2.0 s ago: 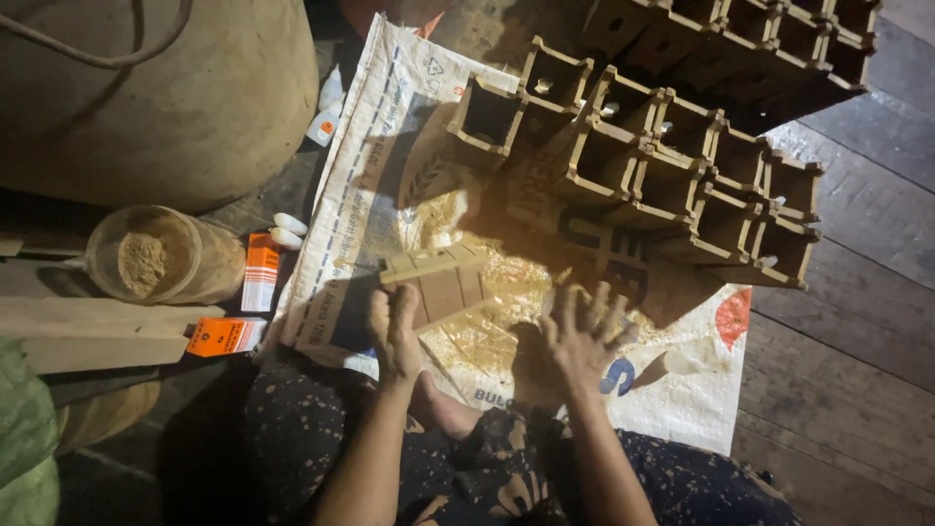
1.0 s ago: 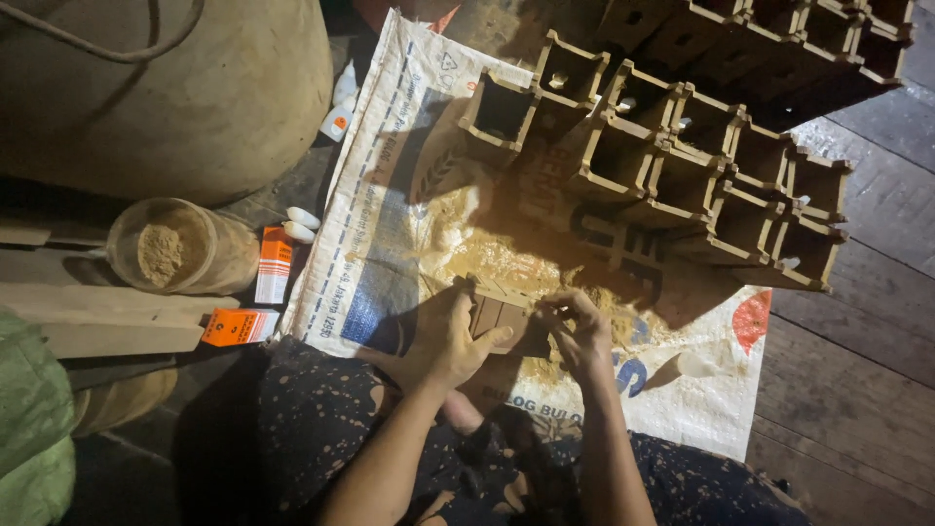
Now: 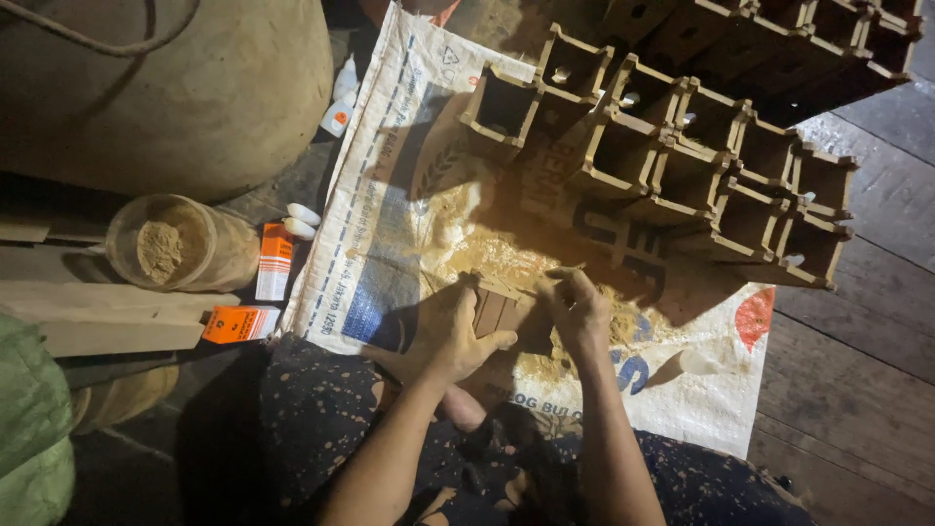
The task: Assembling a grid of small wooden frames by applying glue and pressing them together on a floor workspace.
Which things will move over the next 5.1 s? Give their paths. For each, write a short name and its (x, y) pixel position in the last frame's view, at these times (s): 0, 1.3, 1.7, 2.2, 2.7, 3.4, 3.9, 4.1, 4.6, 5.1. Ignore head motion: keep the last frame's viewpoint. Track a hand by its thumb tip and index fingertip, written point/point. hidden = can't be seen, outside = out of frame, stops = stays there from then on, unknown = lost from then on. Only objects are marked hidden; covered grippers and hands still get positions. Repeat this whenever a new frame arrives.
left hand: (519, 343)/(496, 307) (504, 343)/(483, 298) (510, 343)/(486, 304) (513, 347)/(486, 306) (514, 342)/(491, 302) (502, 328)/(483, 314) (486, 336)/(482, 330) (508, 338)/(486, 326) (511, 338)/(482, 323) (493, 340)/(478, 325)
right hand: (539, 296)/(545, 275) (523, 285)/(526, 280) (537, 287)/(547, 272) (532, 309)/(537, 291) (543, 270)/(544, 264) (505, 297)/(508, 294) (501, 282)/(503, 275) (535, 269)/(537, 264) (580, 287)/(581, 287) (495, 296)/(500, 286)

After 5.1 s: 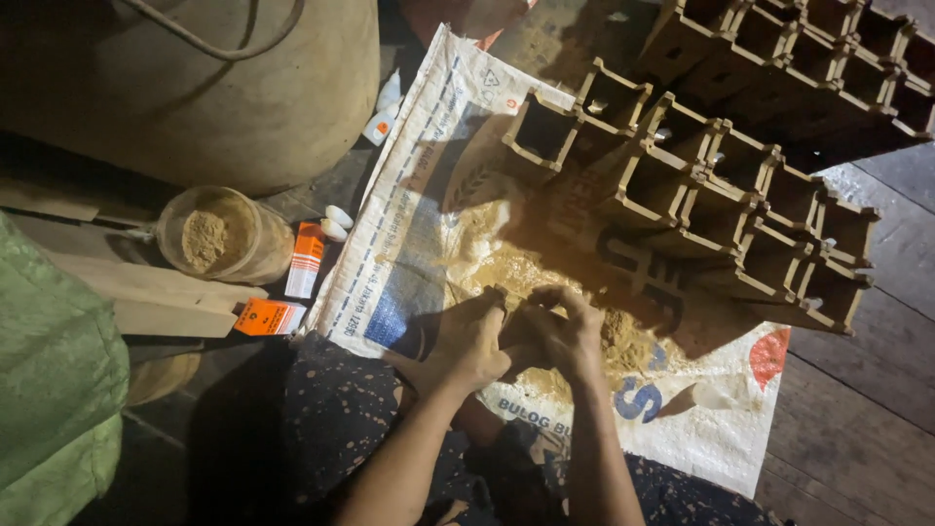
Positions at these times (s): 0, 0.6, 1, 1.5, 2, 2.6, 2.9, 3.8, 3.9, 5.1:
left hand: (512, 354)/(498, 337) (509, 350)/(513, 333) (529, 351)/(512, 334) (536, 356)/(514, 331) (530, 356)/(506, 335) (522, 351)/(507, 336) (521, 356)/(507, 334) (534, 358)/(505, 340) (531, 356)/(503, 340) (526, 356)/(508, 331)
right hand: (521, 310)/(528, 301) (526, 297)/(530, 284) (549, 305)/(555, 300) (573, 309)/(577, 305) (594, 321)/(599, 306) (550, 308)/(554, 293) (542, 306)/(547, 283) (569, 333)/(589, 308) (583, 324)/(592, 308) (573, 326)/(584, 305)

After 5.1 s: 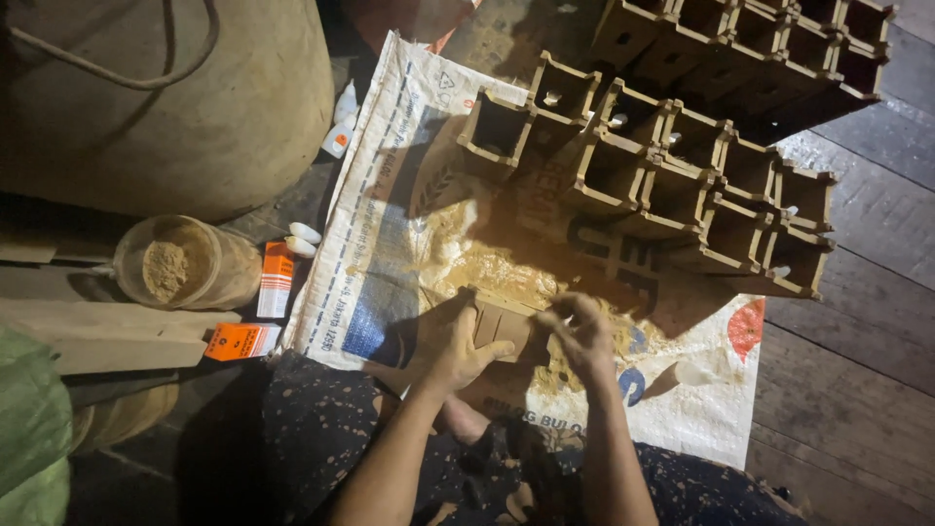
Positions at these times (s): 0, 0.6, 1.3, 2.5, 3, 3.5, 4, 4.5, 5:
small grooved wooden box frame: (503, 326) (508, 326) (502, 324) (504, 325) (502, 327) (509, 331) (515, 343) stops
small white glue bottle: (700, 371) (700, 371) (700, 371) (700, 371) (700, 371) (700, 371) (638, 362) (513, 351) (503, 350)
left hand: (505, 352)/(485, 329) (508, 350)/(483, 330) (520, 347)/(493, 330) (505, 347)/(485, 331) (504, 349)/(482, 332) (505, 344)/(469, 317) (469, 324)/(477, 336) (451, 321)/(471, 352) (455, 324)/(481, 350)
right hand: (548, 317)/(557, 296) (572, 296)/(575, 294) (544, 301)/(546, 298) (521, 305)/(521, 292) (525, 285)/(527, 281) (678, 373)/(718, 391) (626, 360)/(630, 358) (516, 362)/(523, 341) (510, 357)/(512, 339)

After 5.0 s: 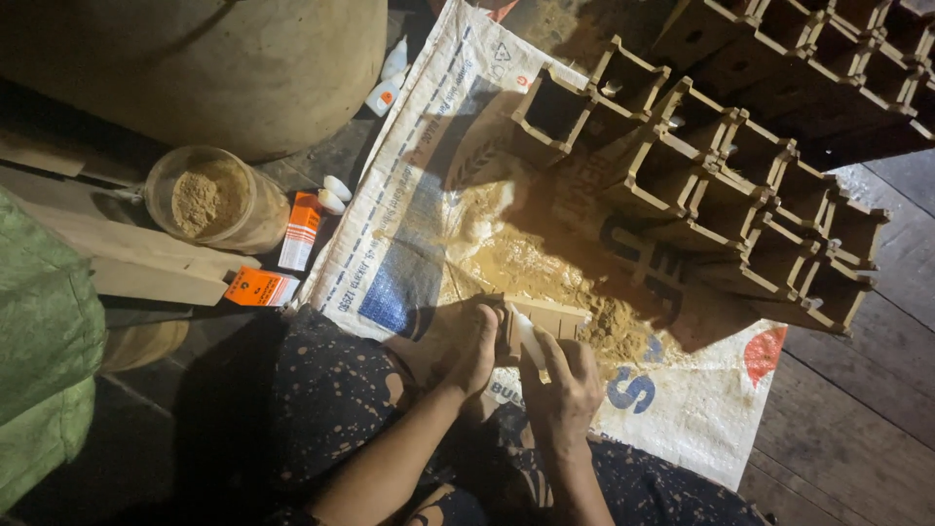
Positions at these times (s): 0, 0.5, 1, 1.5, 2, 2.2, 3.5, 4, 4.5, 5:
small white glue bottle: (529, 340) (525, 340) (523, 340) (533, 339) (528, 336) (529, 336) (545, 339) (554, 341) (563, 343) (573, 345)
left hand: (483, 306)/(504, 337) (484, 305)/(516, 336) (485, 308)/(525, 342) (483, 305)/(524, 335) (483, 308)/(518, 337) (485, 308)/(526, 335) (489, 308)/(498, 340) stops
right hand: (531, 348)/(538, 330) (529, 345)/(533, 328) (523, 343)/(529, 325) (532, 342)/(541, 326) (528, 337)/(536, 321) (528, 336)/(535, 322) (545, 338)/(550, 325) (552, 340)/(559, 329) (561, 339)/(569, 330) (569, 340)/(576, 331)

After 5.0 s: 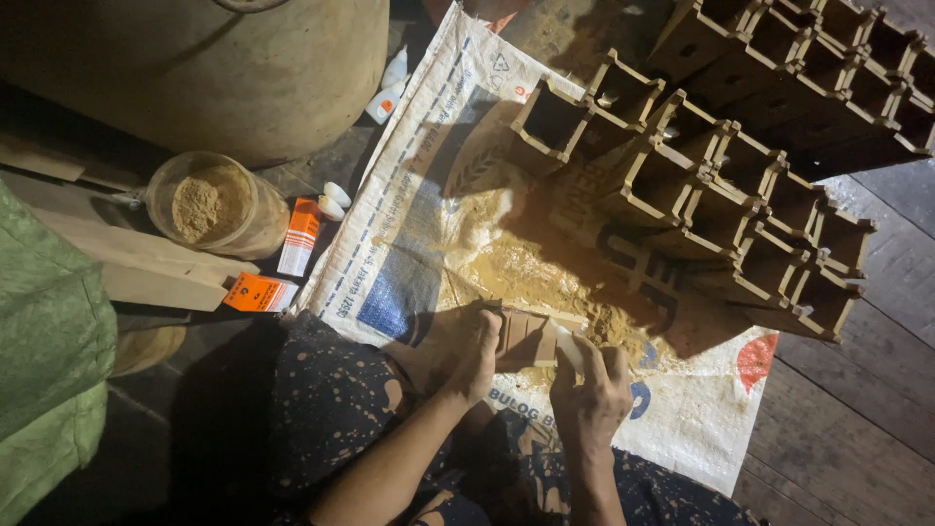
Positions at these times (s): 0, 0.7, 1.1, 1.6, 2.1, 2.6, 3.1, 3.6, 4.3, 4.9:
small grooved wooden box frame: (532, 339) (531, 339) (531, 338) (531, 338) (532, 338) (536, 337) (538, 343) (540, 341) (535, 338) (516, 329)
small white glue bottle: (570, 351) (580, 352) (586, 353) (589, 353) (595, 353) (643, 353) (617, 361) (609, 354) (657, 361) (684, 368)
left hand: (485, 314)/(489, 342) (484, 315)/(496, 337) (486, 314)/(488, 337) (487, 312)/(486, 339) (486, 313)/(489, 338) (488, 312)/(496, 343) (486, 313)/(487, 347) (484, 314)/(486, 345) (490, 319)/(494, 347) (445, 272)/(479, 271)
right hand: (566, 346)/(573, 336) (576, 347)/(583, 339) (580, 346)/(588, 338) (587, 349)/(594, 338) (590, 348)/(600, 341) (633, 354)/(653, 351) (614, 358)/(626, 352) (608, 355)/(619, 349) (653, 365)/(669, 368) (542, 361)/(567, 338)

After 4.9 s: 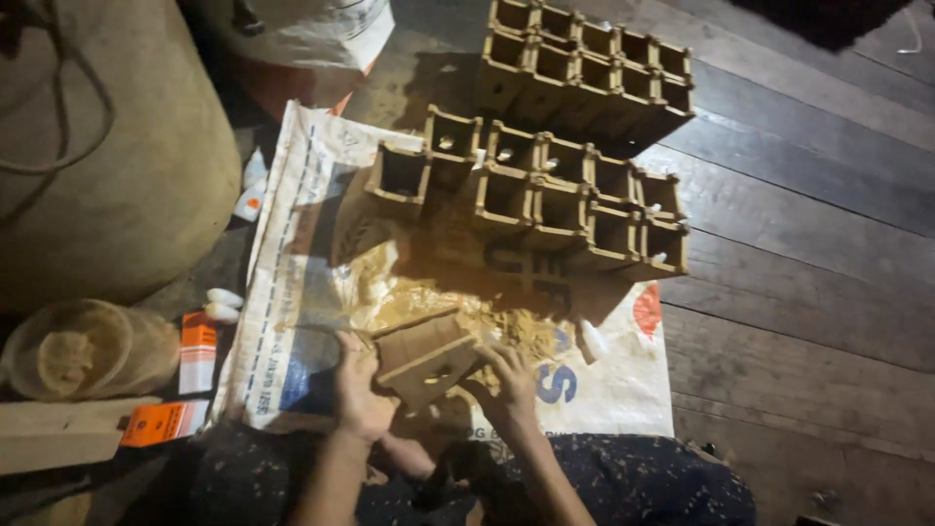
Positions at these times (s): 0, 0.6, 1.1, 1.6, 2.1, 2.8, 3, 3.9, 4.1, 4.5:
small grooved wooden box frame: (425, 359) (436, 344) (399, 333) (327, 305) (359, 314) (427, 340) (425, 344) (429, 352) stops
left hand: (336, 331)/(377, 320) (422, 390)/(420, 354) (387, 338)/(374, 374) (297, 299)/(312, 316) (371, 318)/(361, 335) (421, 357)/(400, 362) (422, 360)/(400, 366) (424, 363)/(400, 371) (428, 366)/(402, 369) (426, 364)/(409, 363)
right hand: (463, 380)/(474, 350) (464, 360)/(471, 332) (468, 337)/(471, 325) (409, 356)/(416, 321) (472, 325)/(491, 305) (499, 330)/(500, 325) (462, 342)/(471, 331) (475, 346)/(477, 325) (466, 350)/(474, 319) (507, 336)/(510, 332)

